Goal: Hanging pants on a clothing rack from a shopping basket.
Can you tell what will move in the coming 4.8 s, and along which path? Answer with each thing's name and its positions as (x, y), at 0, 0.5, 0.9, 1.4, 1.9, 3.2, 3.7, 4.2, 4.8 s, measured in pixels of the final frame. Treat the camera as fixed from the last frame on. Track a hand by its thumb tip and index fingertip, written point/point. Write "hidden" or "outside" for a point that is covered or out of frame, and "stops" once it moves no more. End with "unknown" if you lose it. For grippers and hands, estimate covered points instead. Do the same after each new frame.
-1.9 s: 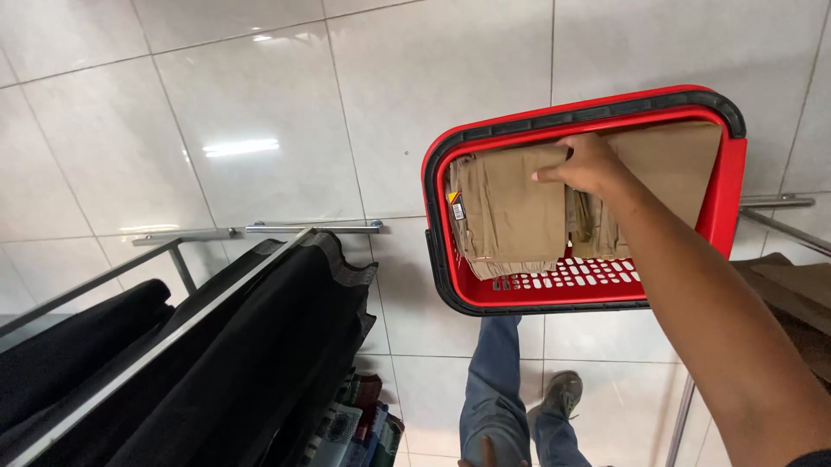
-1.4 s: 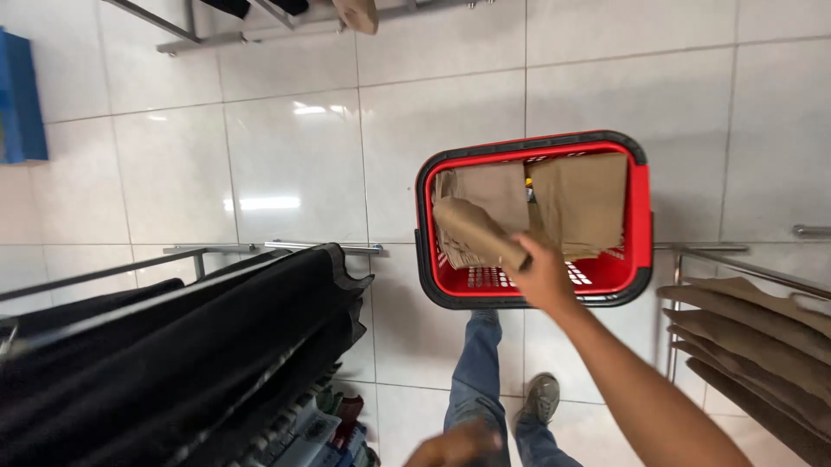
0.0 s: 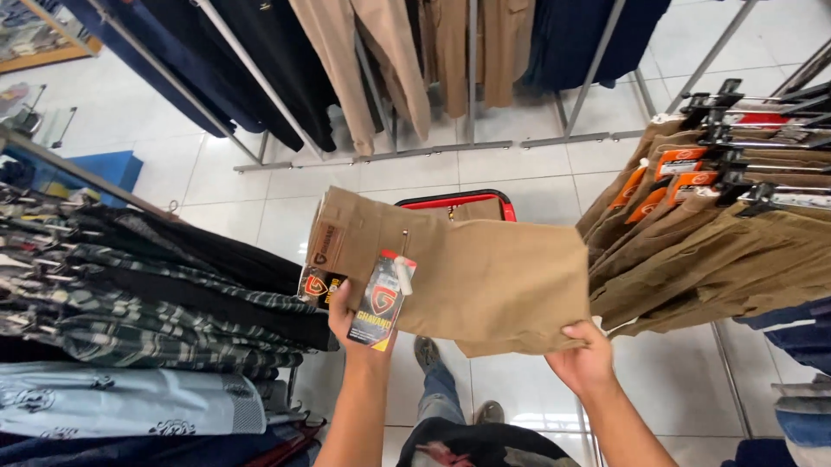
khaki pants with dotted waistband: (454, 279) (419, 270) (424, 278) (447, 299) (478, 295) (513, 284) (478, 300) (484, 313) (472, 310)
left hand: (352, 283)/(356, 250) (408, 293)/(403, 266) (417, 311)/(409, 278) (448, 318)/(438, 291) (502, 347)/(464, 276) (316, 331)/(320, 331) (404, 321)/(383, 286) (460, 319)/(461, 306) (489, 353)/(452, 283)
right hand: (564, 332)/(557, 284) (435, 362)/(465, 278) (437, 361)/(462, 285) (470, 356)/(473, 296) (510, 327)/(490, 325) (593, 270)/(575, 244) (517, 296)/(504, 279) (521, 289)/(541, 269) (500, 322)/(452, 317)

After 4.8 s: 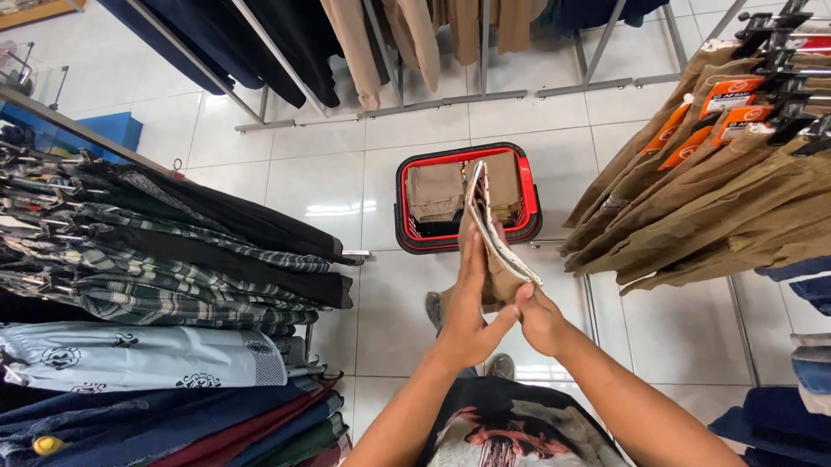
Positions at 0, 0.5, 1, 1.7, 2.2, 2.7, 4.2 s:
khaki pants with dotted waistband: (497, 259) (501, 239) (472, 238) (495, 261) (480, 283) (484, 275) (425, 96)
left hand: (516, 303)/(478, 232) (411, 236)/(428, 246) (410, 236)/(426, 226) (429, 254)/(446, 238) (416, 261)/(422, 252) (414, 258)/(427, 254) (407, 162)/(409, 162)
right hand: (527, 271)/(474, 268) (590, 219)/(564, 219) (554, 224)/(556, 219) (504, 250)/(518, 231) (522, 253)/(528, 254) (517, 252)/(515, 246) (456, 151)/(459, 151)

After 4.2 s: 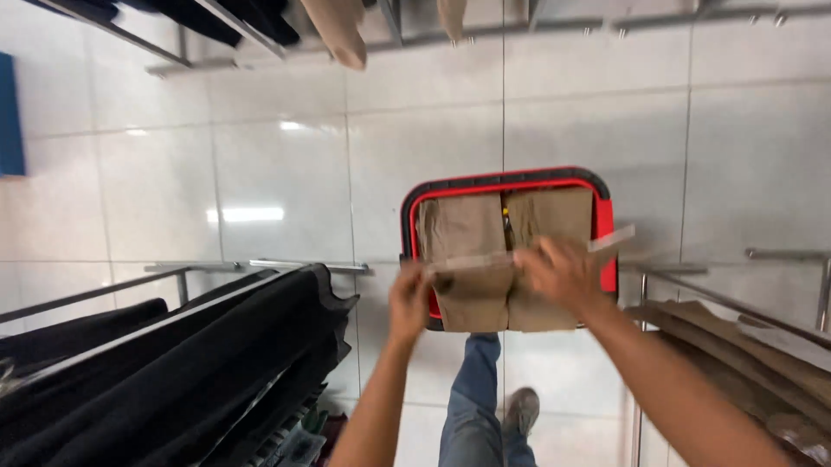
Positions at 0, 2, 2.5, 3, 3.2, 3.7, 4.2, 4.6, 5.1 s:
khaki pants with dotted waistband: (500, 288) (499, 222) stops
left hand: (433, 275)/(436, 275) outside outside outside outside outside outside outside outside

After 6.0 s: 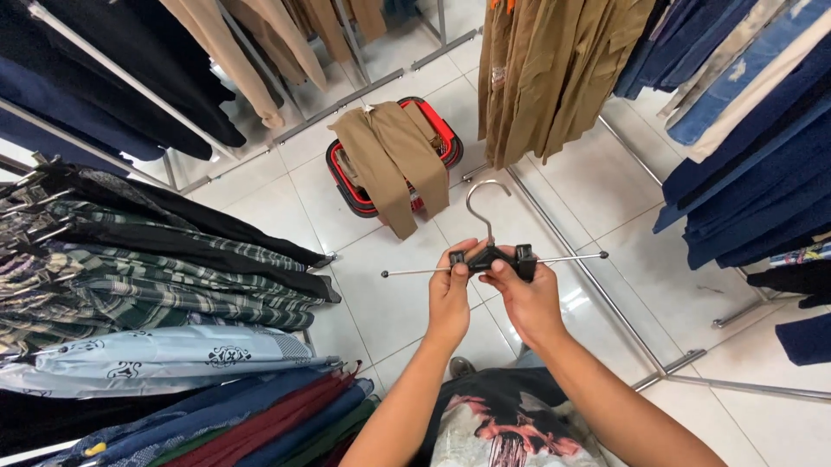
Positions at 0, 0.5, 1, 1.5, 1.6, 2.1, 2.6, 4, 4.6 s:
khaki pants with dotted waistband: (390, 156) (390, 156) (390, 156) (390, 156) (390, 156) (390, 156) (390, 156) (384, 135) (373, 150)
black and metal clip hanger: (491, 258) (474, 246) (552, 241) (558, 266) (544, 264) (466, 190) (384, 147) (380, 86) (352, 83)
left hand: (461, 261)/(475, 241) (448, 249)/(456, 236) (533, 268)/(518, 241) (522, 333)/(531, 334) (504, 323)/(523, 326) (423, 256)/(435, 256) (379, 164)/(379, 160) (343, 98)/(342, 100) (329, 102)/(330, 97)
right hand: (493, 262)/(497, 250) (565, 227)/(606, 204) (548, 253)/(550, 261) (548, 278)/(548, 281) (536, 276)/(536, 279) (463, 202)/(477, 194) (382, 155)/(374, 146) (381, 101)/(373, 92) (354, 96)/(351, 92)

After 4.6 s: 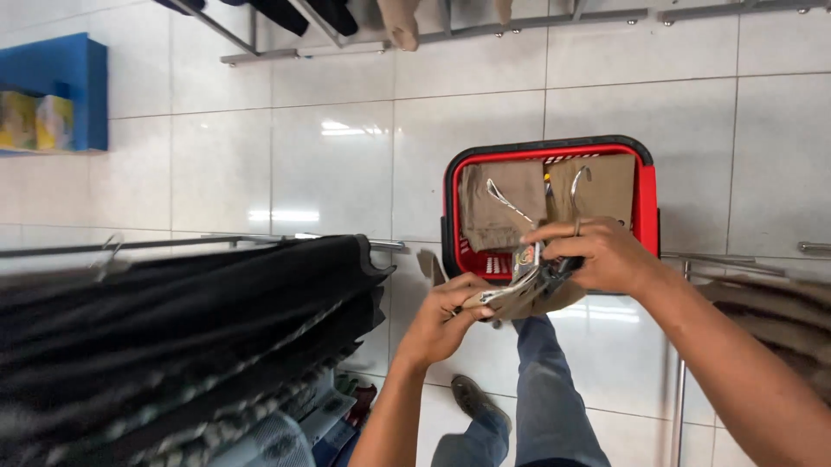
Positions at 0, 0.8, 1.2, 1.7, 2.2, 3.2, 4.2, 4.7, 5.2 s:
khaki pants with dotted waistband: (519, 285) outside outside outside outside outside outside outside outside
black and metal clip hanger: (564, 266) outside outside outside outside outside outside outside outside
left hand: (495, 311)/(502, 299) outside outside outside outside outside outside outside outside
right hand: (549, 267)/(548, 263) outside outside outside outside outside outside outside outside

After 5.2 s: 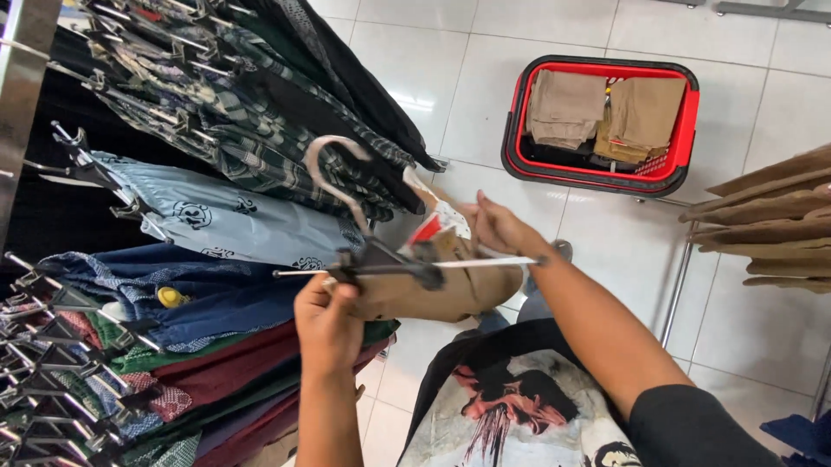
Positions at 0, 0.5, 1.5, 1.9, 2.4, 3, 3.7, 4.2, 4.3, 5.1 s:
khaki pants with dotted waistband: (435, 285) (442, 235) (472, 261) (489, 274) (506, 226) (495, 253) (497, 246) (507, 249) (507, 252) (476, 246)
black and metal clip hanger: (380, 261) (358, 232) (468, 220) (478, 218) (487, 251) (460, 263) (478, 269) (478, 284) (483, 295) (483, 298)
left hand: (350, 285)/(348, 288) (331, 261)/(331, 275) (436, 250)/(435, 239) (451, 245)/(446, 254) (490, 274)/(498, 220) (461, 266)/(471, 253) (492, 282)/(492, 262) (500, 318)/(497, 270) (502, 332)/(495, 280) (503, 324)/(502, 282)
right hand: (480, 189)/(448, 216) (504, 171)/(501, 170) (534, 216)/(515, 235) (526, 239)/(537, 260) (498, 267)/(505, 262) (521, 274)/(512, 281) (520, 288)/(528, 279) (518, 288)/(529, 276) (518, 296)/(524, 292) (501, 295)/(497, 274)

